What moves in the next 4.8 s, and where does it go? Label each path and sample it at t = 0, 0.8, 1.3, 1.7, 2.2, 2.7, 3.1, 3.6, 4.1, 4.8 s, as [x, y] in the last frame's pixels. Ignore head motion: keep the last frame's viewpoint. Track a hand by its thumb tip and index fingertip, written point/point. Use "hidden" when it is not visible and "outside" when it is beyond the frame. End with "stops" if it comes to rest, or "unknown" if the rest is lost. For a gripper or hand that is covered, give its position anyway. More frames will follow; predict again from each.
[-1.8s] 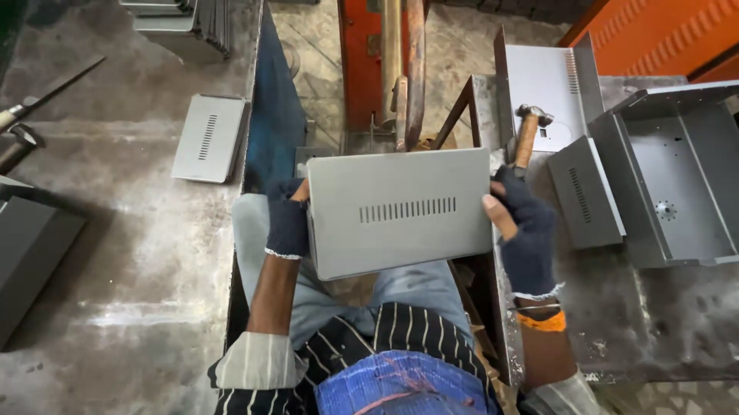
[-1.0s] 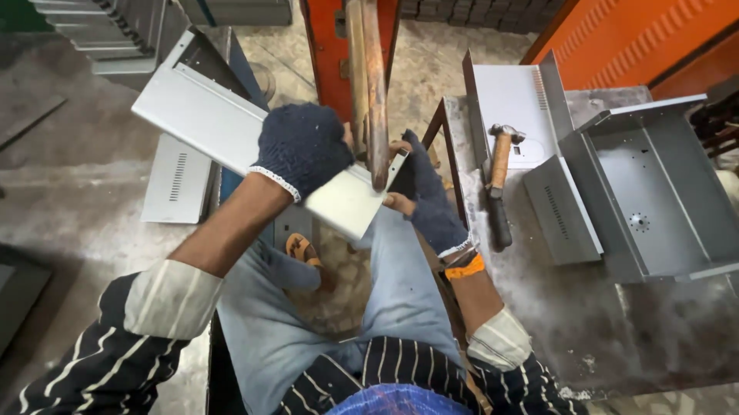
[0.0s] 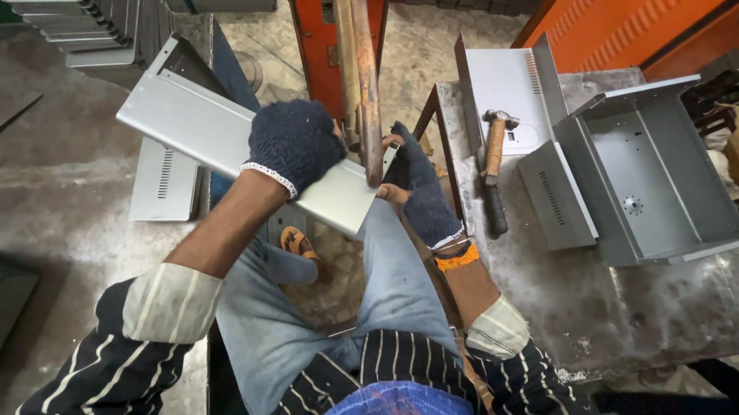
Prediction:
grey metal enclosure with vented end: [254, 143] [253, 141] [259, 130] [261, 130] [261, 122] [257, 127] [256, 135] [258, 138] [259, 207] [347, 275]
left hand: [337, 138]/[323, 142] [338, 134]/[323, 138] [347, 118]/[332, 115] [350, 117]/[336, 114] [350, 119]/[335, 120] [346, 118]/[332, 120] [342, 134]/[327, 133] [344, 151]/[334, 144] [344, 192]/[327, 187] [416, 227]/[395, 251]
right hand: [375, 193]/[398, 130] [373, 191]/[390, 138] [390, 150]/[389, 120] [391, 147]/[391, 126] [391, 157]/[392, 123] [390, 154]/[390, 125] [383, 169]/[389, 134] [380, 180]/[386, 142] [383, 232]/[405, 165] [475, 186]/[452, 221]

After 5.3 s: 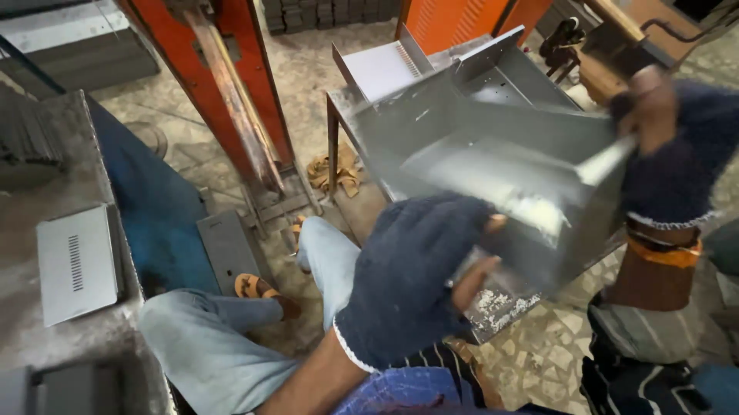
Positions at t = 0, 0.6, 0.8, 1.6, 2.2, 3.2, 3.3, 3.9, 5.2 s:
grey metal enclosure with vented end: [497, 179] [567, 93] [510, 114] stops
flat file with black handle: [397, 166] [397, 166] [397, 166] [390, 153] [256, 194] [272, 216] [281, 231] [294, 263] [282, 220]
left hand: [489, 261]/[487, 217] [385, 227]/[383, 209] [380, 219]/[378, 214] [289, 229]/[290, 225] [205, 123]/[219, 110] [213, 107]/[239, 104] [224, 137]/[252, 127] [239, 160]/[266, 154] [222, 107]/[246, 103]
right hand: [623, 89]/[602, 107] [496, 89]/[509, 83] [442, 120]/[443, 104] [393, 193]/[399, 190] [316, 291]/[315, 249] [281, 229]/[284, 248] [297, 255]/[283, 263] [307, 286]/[298, 294] [290, 228]/[290, 248]

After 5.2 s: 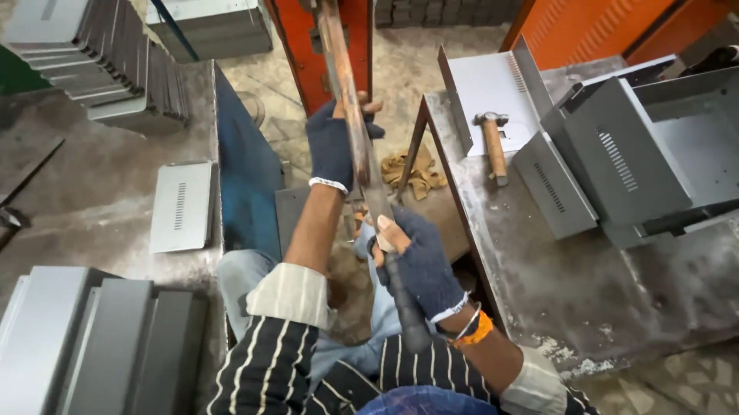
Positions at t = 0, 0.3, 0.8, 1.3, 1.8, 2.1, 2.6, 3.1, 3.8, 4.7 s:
flat file with black handle: [378, 207] [432, 215] [482, 152] [466, 156] [438, 194] stops
grey U-shaped metal chassis with holes: [46, 337] [46, 337] [46, 337] [46, 337] [46, 337] [46, 337] outside hidden [154, 148] [427, 160]
left hand: [343, 92]/[362, 92] [326, 170]/[309, 152] [366, 205]/[365, 202] [334, 213]/[326, 199] [183, 253]/[171, 248] [147, 282]/[76, 274] [96, 332]/outside [55, 324]/outside [122, 203]/[76, 198] [397, 223]/[398, 217]
right hand: [383, 216]/[377, 235] [437, 228]/[423, 234] [480, 171]/[486, 170] [454, 190]/[458, 173] [232, 286]/[233, 277] [212, 288]/[211, 283] [233, 283]/[233, 276] [130, 303]/[47, 270] [197, 209]/[283, 106] [423, 217]/[416, 202]

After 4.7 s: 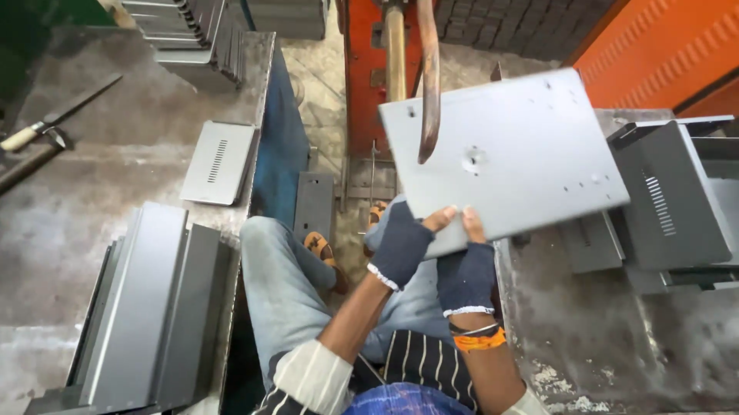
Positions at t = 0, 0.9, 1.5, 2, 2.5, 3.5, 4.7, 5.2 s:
grey U-shaped metal chassis with holes: [502, 159] [437, 133] [454, 149] [438, 129] [437, 131] [462, 141] [463, 128] [486, 82]
small grey vented end panel: [218, 161] [216, 155] [225, 159] [221, 152] [212, 147] [326, 211] [366, 193] [389, 130]
left hand: [451, 215]/[450, 211] [224, 164]/[174, 152] [224, 152]/[178, 145] [214, 147]/[172, 145] [192, 148]/[178, 154] [371, 229]/[360, 215] [403, 244]/[357, 187] [422, 204]/[374, 137]
right hand: [475, 217]/[467, 203] [433, 217]/[430, 210] [443, 292]/[440, 281] [429, 270]/[427, 260] [434, 207]/[429, 202] [439, 218]/[436, 210] [443, 210]/[441, 200] [459, 160]/[450, 151]

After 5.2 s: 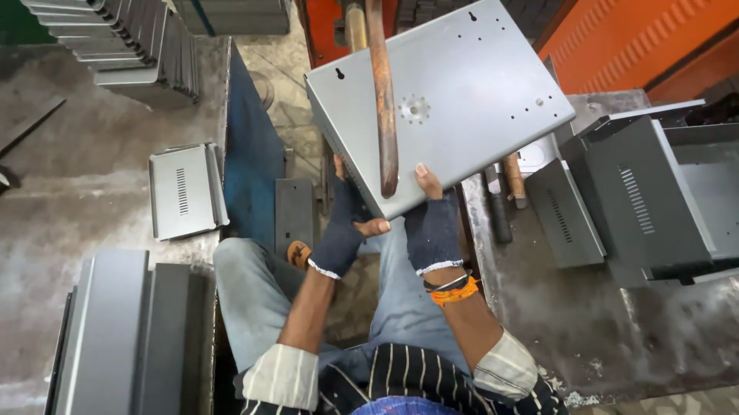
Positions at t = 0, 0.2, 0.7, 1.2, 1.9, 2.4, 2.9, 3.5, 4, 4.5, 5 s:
grey U-shaped metal chassis with holes: [439, 106] [441, 101] [449, 98] [437, 127] [439, 121] [440, 116] [440, 112] [444, 114] [439, 107] [405, 105] [378, 115]
small grey vented end panel: [344, 156] [346, 146] [348, 144] [361, 211] [420, 221] [427, 216] [435, 212] [452, 212] [444, 208] [415, 207] [376, 212]
left hand: [391, 226]/[335, 154] [391, 218]/[338, 146] [387, 219]/[343, 146] [310, 191]/[298, 158] [344, 191]/[357, 179] [350, 196]/[358, 186] [355, 196]/[362, 183] [383, 213]/[370, 177] [368, 210]/[354, 177] [340, 214]/[331, 183] [308, 217]/[307, 201]
right hand: [425, 175]/[415, 164] [425, 174]/[419, 161] [427, 173]/[419, 161] [443, 203]/[437, 187] [495, 170]/[501, 135] [504, 167]/[490, 155] [506, 159]/[488, 145] [518, 149]/[495, 145] [511, 147]/[495, 140] [484, 145]/[481, 136] [453, 161]/[441, 154]

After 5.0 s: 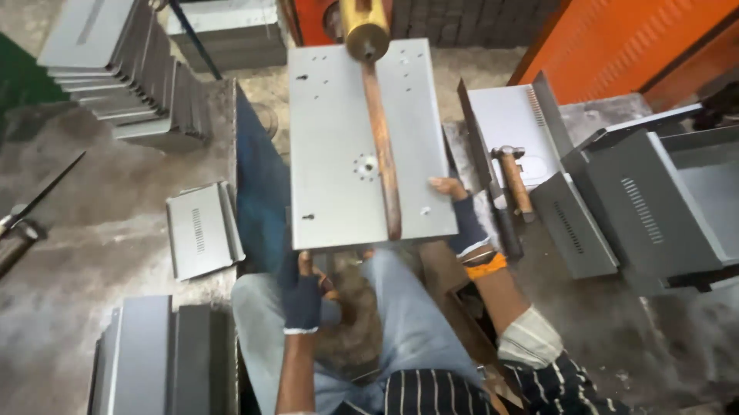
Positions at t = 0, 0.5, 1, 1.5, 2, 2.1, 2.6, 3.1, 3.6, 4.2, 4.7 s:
grey U-shaped metal chassis with holes: [367, 148] [346, 149] [415, 157] [416, 214] [473, 185] [472, 186] [479, 192] [461, 175] [459, 183] [383, 242] [289, 211]
small grey vented end panel: [375, 240] [344, 246] [412, 248] [357, 233] [383, 232] [383, 232] [383, 241] [367, 226] [375, 239] [391, 292] hidden
left hand: [309, 251]/[308, 235] [279, 248]/[282, 241] [344, 248]/[323, 228] [361, 203]/[335, 182] [392, 235]/[369, 189] [392, 236]/[370, 188] [391, 246]/[371, 201] [374, 218]/[351, 183] [320, 216]/[353, 193] [312, 260]/[321, 265] [365, 200]/[349, 207]
right hand: [444, 184]/[433, 177] [418, 186]/[405, 181] [472, 197]/[451, 191] [403, 182]/[404, 161] [416, 171]/[440, 185] [421, 179]/[441, 185] [414, 183]/[438, 193] [404, 167]/[421, 173] [402, 176]/[426, 186] [464, 250]/[446, 232] [398, 255]/[407, 197]

